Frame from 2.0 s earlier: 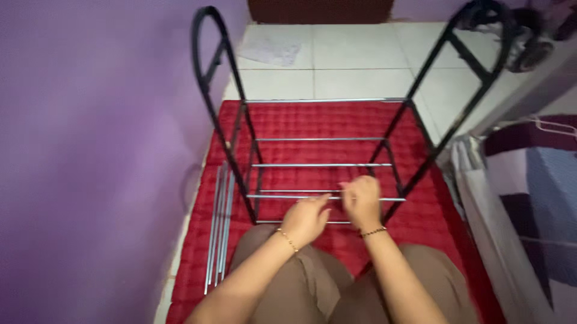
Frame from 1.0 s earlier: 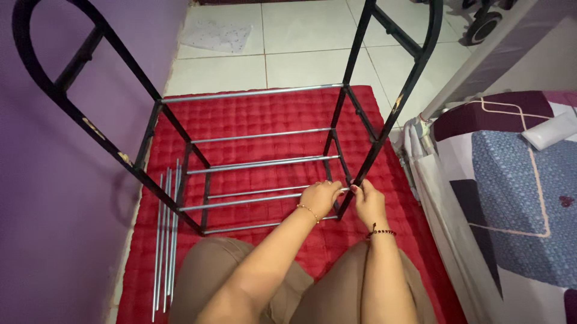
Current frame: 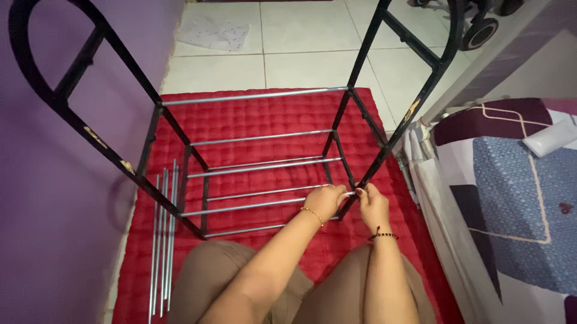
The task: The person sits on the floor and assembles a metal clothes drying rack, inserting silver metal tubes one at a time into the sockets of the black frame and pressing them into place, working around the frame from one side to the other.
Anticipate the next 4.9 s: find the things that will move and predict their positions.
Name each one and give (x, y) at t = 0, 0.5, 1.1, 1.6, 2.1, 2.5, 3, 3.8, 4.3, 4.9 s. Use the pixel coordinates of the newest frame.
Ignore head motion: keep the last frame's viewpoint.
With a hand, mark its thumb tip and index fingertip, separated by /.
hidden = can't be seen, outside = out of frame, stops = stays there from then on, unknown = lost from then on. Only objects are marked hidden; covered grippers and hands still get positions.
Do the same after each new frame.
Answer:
black metal rack frame: (260, 146) (260, 145) (261, 145) (259, 147) (259, 145) (281, 142) stops
silver metal tube: (154, 248) (154, 248) (154, 248) (154, 248) (154, 248) (154, 248) (154, 248) (183, 236) (166, 233) (123, 195)
left hand: (345, 195)/(341, 194) (345, 195)/(341, 195) (347, 195)/(341, 195) (345, 195)/(340, 195) (345, 195)/(343, 195) (286, 229)/(290, 212) (157, 261)/(155, 252) (175, 254)/(178, 249) (162, 258)/(163, 251) (137, 279)/(129, 263)
right hand: (359, 190)/(359, 185) (360, 191)/(359, 186) (360, 190)/(358, 185) (357, 191)/(357, 186) (352, 193)/(352, 185) (322, 210)/(333, 199) (166, 247)/(155, 243) (184, 236)/(188, 232) (166, 235)/(172, 220) (109, 234)/(96, 221)

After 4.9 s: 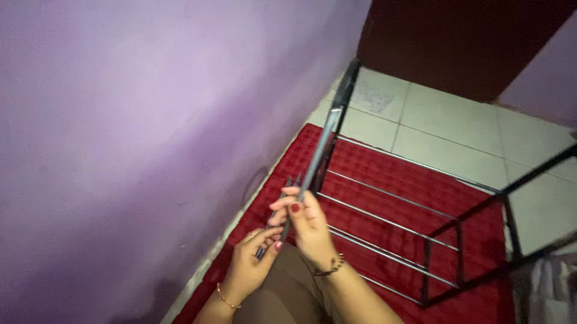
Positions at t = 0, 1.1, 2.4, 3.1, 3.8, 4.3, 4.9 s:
black metal rack frame: (410, 202) (404, 207) (404, 208) (402, 208) (406, 210) (406, 210) (393, 201)
silver metal tube: (307, 184) (412, 188) (422, 188) (414, 192) (426, 198) (408, 187) (398, 187)
left hand: (279, 244)/(278, 230) (319, 175)/(311, 155) (313, 180)/(317, 157) (315, 180)/(316, 156) (403, 204)/(398, 184) (499, 232)/(514, 214) (494, 218)/(495, 219)
right hand: (294, 205)/(287, 192) (383, 185)/(372, 169) (369, 175)/(367, 172) (365, 175)/(364, 174) (467, 229)/(471, 218) (533, 236)/(528, 227) (499, 234)/(495, 223)

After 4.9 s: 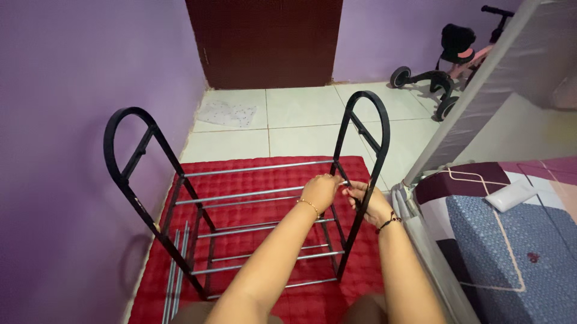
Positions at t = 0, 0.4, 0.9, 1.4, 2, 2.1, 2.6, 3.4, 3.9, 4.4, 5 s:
silver metal tube: (170, 277) (170, 277) (170, 277) (170, 277) (170, 277) (170, 277) (170, 277) (172, 295) (176, 294) (148, 301) (133, 286)
left hand: (337, 182)/(339, 181) (336, 183)/(337, 183) (338, 182)/(336, 183) (340, 184)/(342, 184) (340, 186)/(340, 173) (336, 192)/(340, 168) (248, 271)/(244, 245) (166, 312)/(170, 314) (173, 319)/(176, 319) outside outside
right hand: (349, 190)/(345, 183) (350, 190)/(345, 183) (348, 190)/(343, 184) (344, 190)/(341, 192) (350, 186)/(344, 183) (360, 182)/(355, 182) (261, 246)/(260, 243) (163, 309)/(163, 295) (171, 308)/(168, 300) (149, 298)/(158, 271) (112, 299)/(101, 283)

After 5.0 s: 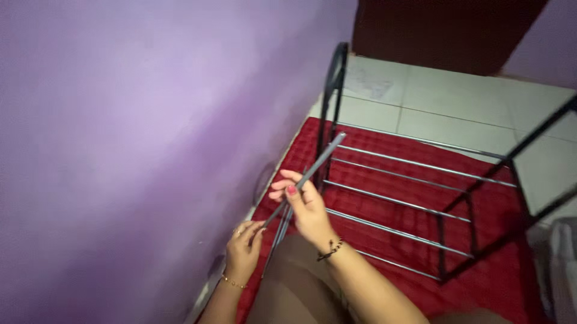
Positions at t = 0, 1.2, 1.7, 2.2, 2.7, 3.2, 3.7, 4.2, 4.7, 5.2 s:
black metal rack frame: (419, 189) (409, 184) stops
silver metal tube: (298, 187) (420, 179) (415, 181) (416, 182) (416, 179) (429, 153) (428, 188) (415, 198) stops
left hand: (261, 230)/(261, 221) (311, 173)/(311, 162) (312, 170)/(313, 157) (310, 170)/(312, 159) (308, 170)/(308, 159) (309, 169)/(309, 159) (308, 169)/(308, 162) (307, 170)/(306, 165) (307, 171)/(304, 163) (309, 171)/(307, 168)
right hand: (289, 188)/(282, 174) (366, 176)/(366, 163) (359, 178)/(359, 166) (359, 178)/(359, 166) (357, 174)/(360, 172) (356, 164)/(357, 161) (353, 173)/(354, 168) (351, 180)/(353, 177) (352, 179)/(348, 183) (341, 183)/(336, 170)

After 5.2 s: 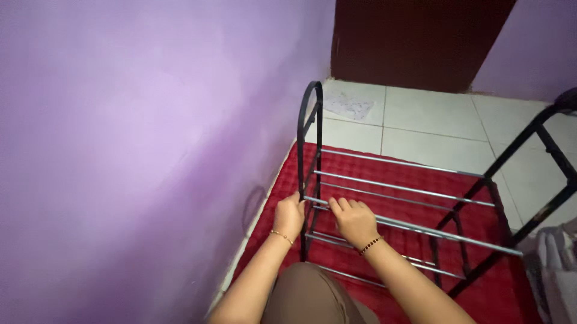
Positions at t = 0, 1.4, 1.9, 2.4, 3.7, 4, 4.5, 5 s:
right hand: (337, 213)/(330, 200) (332, 212)/(329, 205) (324, 200)/(326, 209) (327, 204)/(328, 201) (329, 205)/(335, 205) (320, 201)/(324, 210) (322, 205)/(331, 203) (325, 209)/(321, 197)

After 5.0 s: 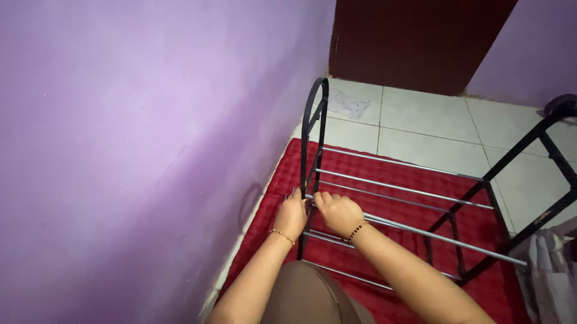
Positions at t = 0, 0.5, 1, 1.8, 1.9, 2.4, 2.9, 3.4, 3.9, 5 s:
black metal rack frame: (404, 207) (405, 207) (404, 205) (404, 206) (405, 206) (407, 206) (406, 206) (406, 207) (406, 207) (385, 193)
silver metal tube: (410, 229) (410, 224) (410, 225) (410, 230) (412, 234) (409, 226) (413, 229) (411, 226) (411, 221) (384, 215)
left hand: (304, 199)/(301, 192) (306, 200)/(300, 194) (305, 199)/(300, 192) (306, 199)/(301, 192) (305, 200)/(300, 192) (306, 199)/(302, 192) (306, 201)/(301, 192) (306, 201)/(302, 197) (306, 201)/(302, 199) (499, 247)/(492, 239)
right hand: (324, 208)/(320, 196) (320, 201)/(318, 199) (317, 201)/(322, 202) (324, 210)/(318, 194) (324, 209)/(319, 194) (318, 198)/(319, 207) (324, 207)/(323, 202) (314, 198)/(321, 208) (313, 201)/(320, 201) (508, 239)/(515, 227)

